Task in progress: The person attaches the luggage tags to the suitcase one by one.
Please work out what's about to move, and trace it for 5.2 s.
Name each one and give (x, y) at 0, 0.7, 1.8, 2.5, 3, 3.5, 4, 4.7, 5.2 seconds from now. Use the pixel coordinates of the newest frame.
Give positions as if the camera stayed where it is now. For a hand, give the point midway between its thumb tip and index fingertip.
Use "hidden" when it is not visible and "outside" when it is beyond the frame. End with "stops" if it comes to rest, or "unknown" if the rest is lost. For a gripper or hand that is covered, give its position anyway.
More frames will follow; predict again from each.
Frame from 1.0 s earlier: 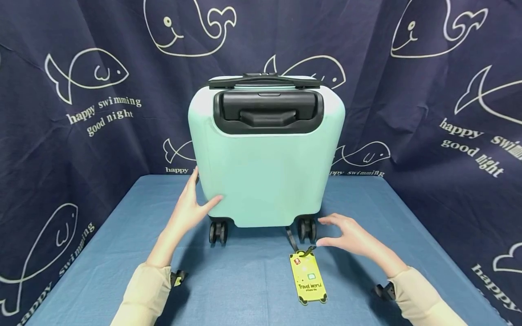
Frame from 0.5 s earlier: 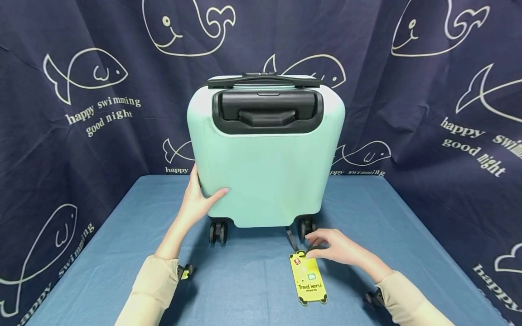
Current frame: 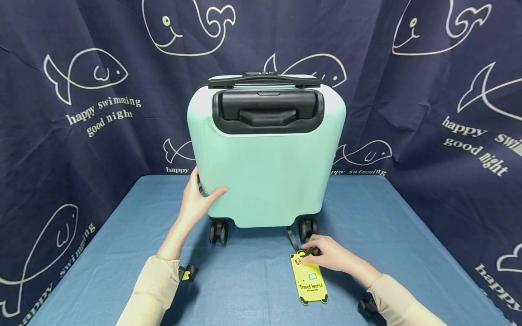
yellow luggage tag with black strap: (309, 278) (309, 279) (311, 281) (314, 278) (321, 269) (321, 259) (320, 247) (320, 229) (317, 218)
right hand: (306, 256) (307, 257) (311, 256) (316, 256) (323, 247) (325, 237) (326, 226) (328, 209) (326, 197)

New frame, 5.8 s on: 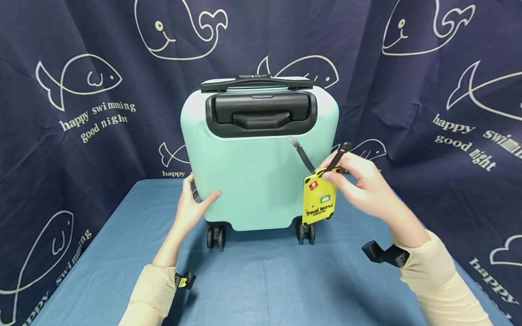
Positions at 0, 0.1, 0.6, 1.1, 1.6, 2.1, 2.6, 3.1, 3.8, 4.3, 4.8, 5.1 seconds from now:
yellow luggage tag with black strap: (319, 197) (322, 193) (321, 174) (317, 147) (309, 138) (308, 120) (302, 112) (298, 108) (295, 104) (288, 102) (284, 100) (283, 101)
right hand: (328, 174) (330, 169) (328, 146) (321, 115) (307, 103) (302, 89) (300, 83) (296, 80) (286, 80) (281, 75) stops

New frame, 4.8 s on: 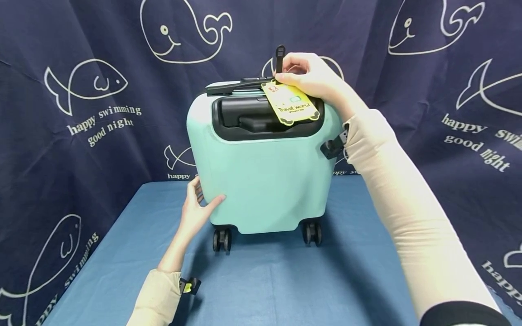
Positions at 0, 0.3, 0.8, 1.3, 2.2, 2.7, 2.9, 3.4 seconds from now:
left hand: (217, 185) (216, 186) (214, 185) (200, 177) (189, 145) (186, 124) (188, 113) (198, 86)

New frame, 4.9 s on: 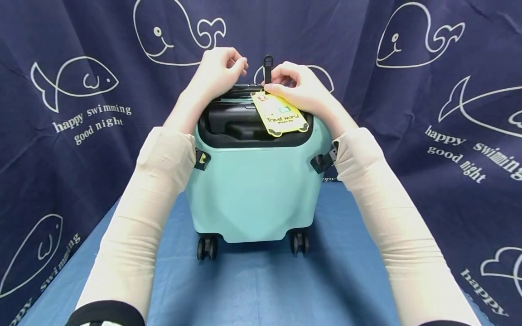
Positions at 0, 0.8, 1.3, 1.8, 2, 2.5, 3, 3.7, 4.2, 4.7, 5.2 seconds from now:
left hand: (249, 62) (254, 77) (259, 80) (258, 78) (254, 81) (253, 85) (256, 74) (259, 78) (257, 79) (255, 73) (254, 71)

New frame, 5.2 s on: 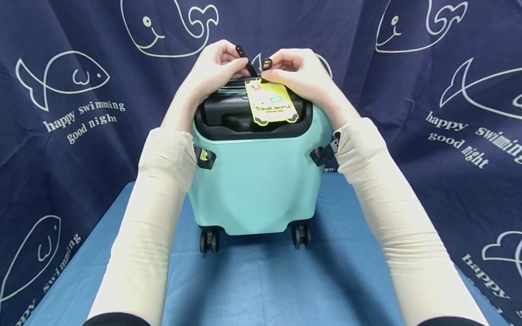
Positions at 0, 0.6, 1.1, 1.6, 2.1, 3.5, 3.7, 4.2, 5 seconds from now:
left hand: (248, 60) (253, 66) (249, 65) (253, 66) (253, 64) (259, 66) (258, 67) (258, 60) (260, 65)
right hand: (268, 72) (271, 68) (270, 58) (268, 53) (266, 50) (263, 54) (262, 57) stops

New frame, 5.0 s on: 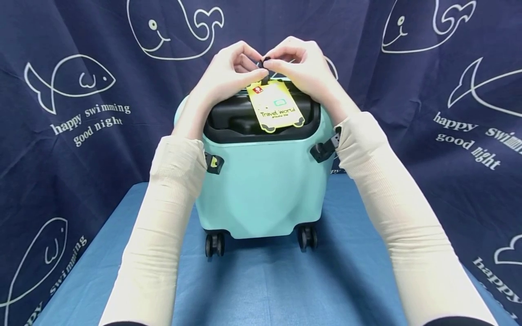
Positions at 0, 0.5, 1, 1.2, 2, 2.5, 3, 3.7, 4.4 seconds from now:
yellow luggage tag with black strap: (274, 105) (272, 104) (271, 105) (270, 105) (259, 104) stops
right hand: (270, 60) (270, 57) (270, 62) (270, 60) (273, 60) (274, 59) (276, 58) (274, 55) (277, 49)

